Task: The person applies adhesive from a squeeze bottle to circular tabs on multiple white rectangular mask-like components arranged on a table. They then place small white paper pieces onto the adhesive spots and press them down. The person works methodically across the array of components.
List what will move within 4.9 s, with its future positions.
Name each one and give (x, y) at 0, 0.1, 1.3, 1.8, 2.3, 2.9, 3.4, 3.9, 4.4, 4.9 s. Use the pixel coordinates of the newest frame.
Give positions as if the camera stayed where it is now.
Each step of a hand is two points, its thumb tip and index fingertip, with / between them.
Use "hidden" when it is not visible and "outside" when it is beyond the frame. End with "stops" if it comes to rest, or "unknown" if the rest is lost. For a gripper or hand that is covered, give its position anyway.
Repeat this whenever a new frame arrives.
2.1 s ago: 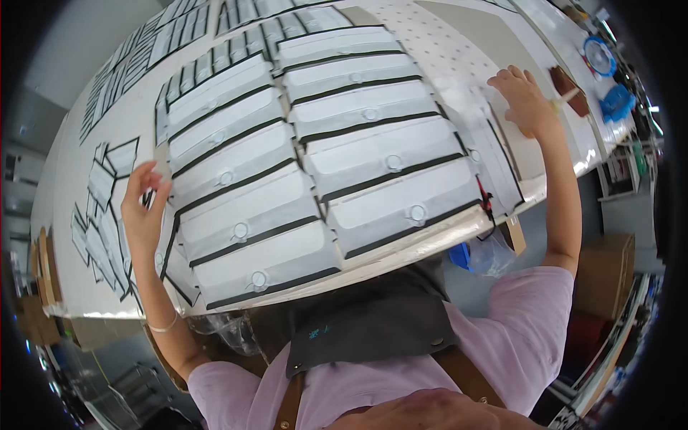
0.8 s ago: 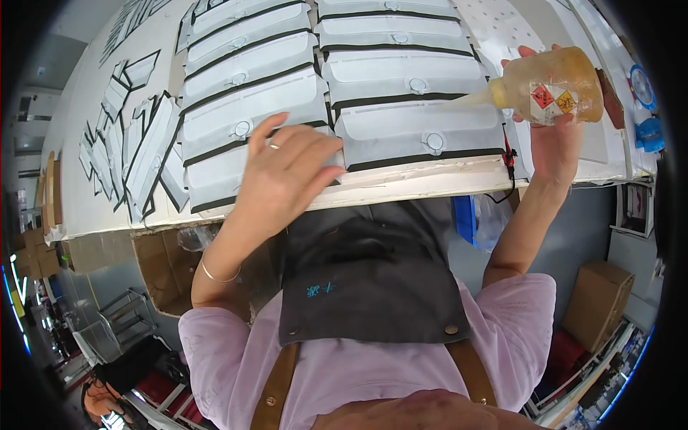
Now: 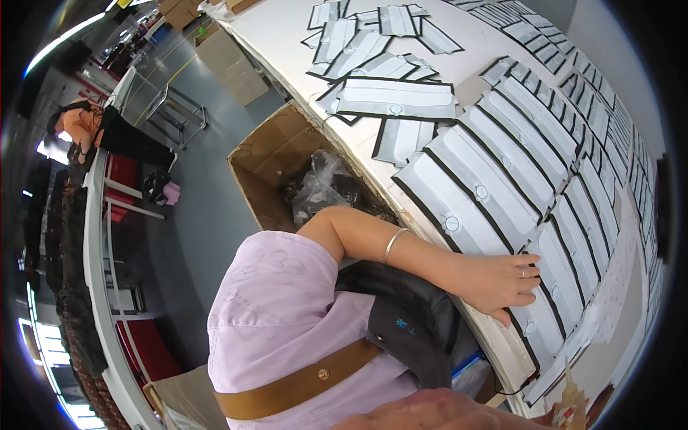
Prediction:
yellowish glue squeeze bottle: (570, 408) (573, 406) (586, 380) (596, 387) (594, 263) (584, 206) (598, 204) (597, 199) (603, 210) (593, 214)
left hand: (502, 326)/(528, 296) (501, 326)/(528, 293) (509, 327)/(523, 295) (506, 328)/(524, 299) (450, 280)/(468, 262) (416, 221)/(431, 197) stops
right hand: (562, 421)/(576, 410) (567, 419)/(582, 407) (581, 400)/(593, 391) unknown

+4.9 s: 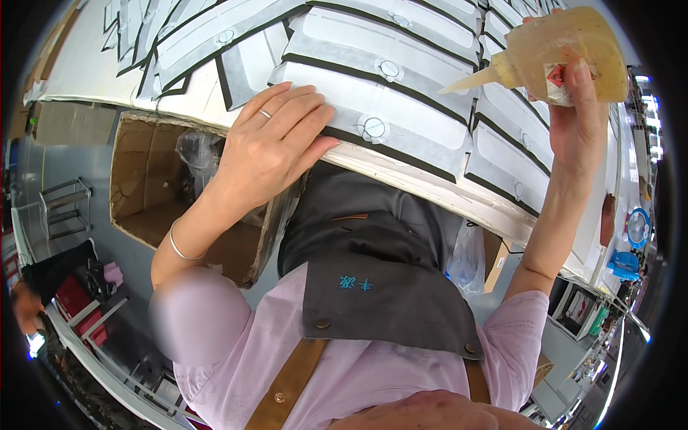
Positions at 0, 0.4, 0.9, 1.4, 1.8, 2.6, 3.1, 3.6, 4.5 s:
yellowish glue squeeze bottle: (561, 59) (550, 65) (480, 63) (475, 64) (473, 67) (615, 124) (501, 12) (479, 11) outside
left hand: (325, 140)/(327, 111) (330, 142)/(331, 110) (336, 162)/(344, 130) (338, 162)/(346, 130) (339, 163)/(347, 130) (341, 170)/(346, 131) (355, 130)/(356, 76) (357, 134)/(357, 78) (364, 84)/(364, 28)
right hand: (582, 60)/(566, 29) (565, 67)/(545, 31) (487, 72)/(477, 34) (486, 73)/(477, 40) (481, 82)/(476, 46) (653, 149)/(615, 76) (515, 7)/outside (482, 2)/outside outside

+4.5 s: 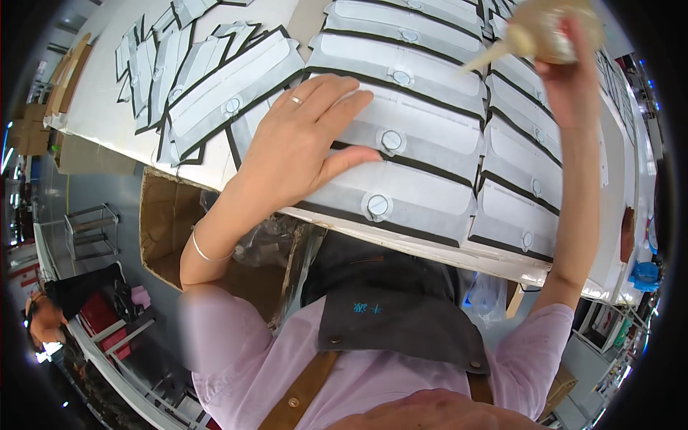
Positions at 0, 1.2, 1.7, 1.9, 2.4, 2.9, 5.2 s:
yellowish glue squeeze bottle: (550, 29) (470, 20) (503, 3) outside outside outside (592, 217)
left hand: (369, 157)/(365, 96) (383, 145)/(374, 89) (394, 88)/(387, 40) (396, 85)/(387, 44) (398, 86)/(387, 45) (397, 81)/(386, 39) (479, 281)/(507, 237)
right hand: (571, 25)/(545, 7) (449, 13)/outside outside outside outside unknown

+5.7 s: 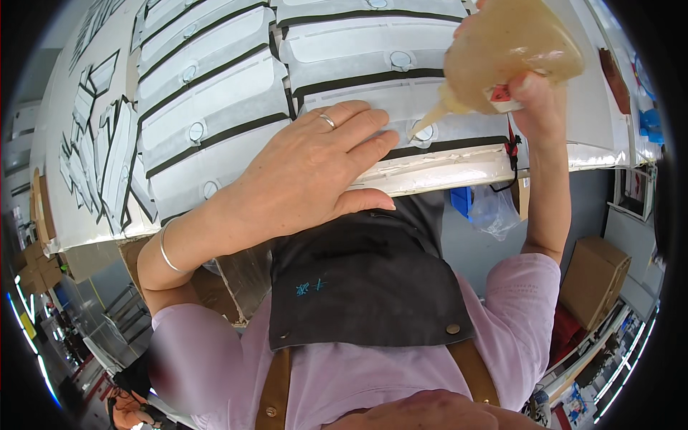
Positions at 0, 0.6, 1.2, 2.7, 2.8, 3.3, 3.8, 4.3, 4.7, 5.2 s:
yellowish glue squeeze bottle: (507, 56) (561, 83) outside outside outside outside hidden outside outside hidden
right hand: (519, 95)/(490, 11) (555, 137)/(540, 30) outside outside outside outside unknown

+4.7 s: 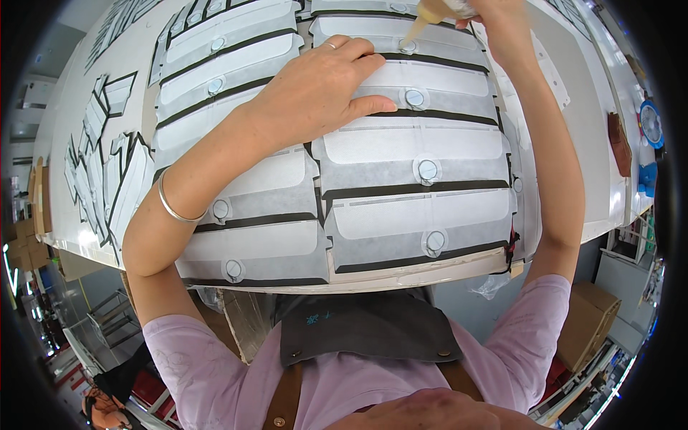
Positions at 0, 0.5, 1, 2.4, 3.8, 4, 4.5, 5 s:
yellowish glue squeeze bottle: (449, 6) (573, 5) outside hidden (446, 234) (503, 239) (477, 225) (455, 220)
left hand: (385, 107)/(376, 62) (382, 105)/(376, 60) (381, 57)/(367, 23) (284, 154)/(290, 104) (324, 315)/(329, 272) (324, 315)/(329, 272) (346, 308)/(349, 267) (348, 309)/(354, 263)

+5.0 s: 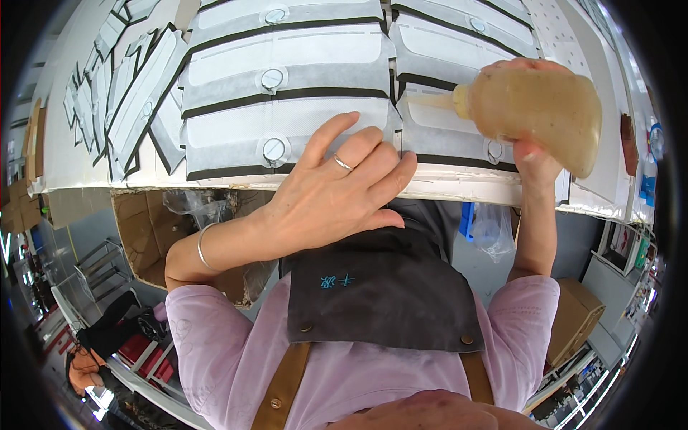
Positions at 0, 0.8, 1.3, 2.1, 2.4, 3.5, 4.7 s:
yellowish glue squeeze bottle: (531, 111) (590, 51) (504, 28) (612, 47) (521, 30) hidden outside
left hand: (390, 225)/(411, 163) (362, 156)/(365, 83) (368, 160)/(371, 85) (384, 153)/(393, 79) (395, 154)/(403, 81) (357, 92)/(351, 20) unknown
right hand: (518, 161)/(524, 56) (608, 74)/(585, 32) (479, 52)/(481, 17) unknown

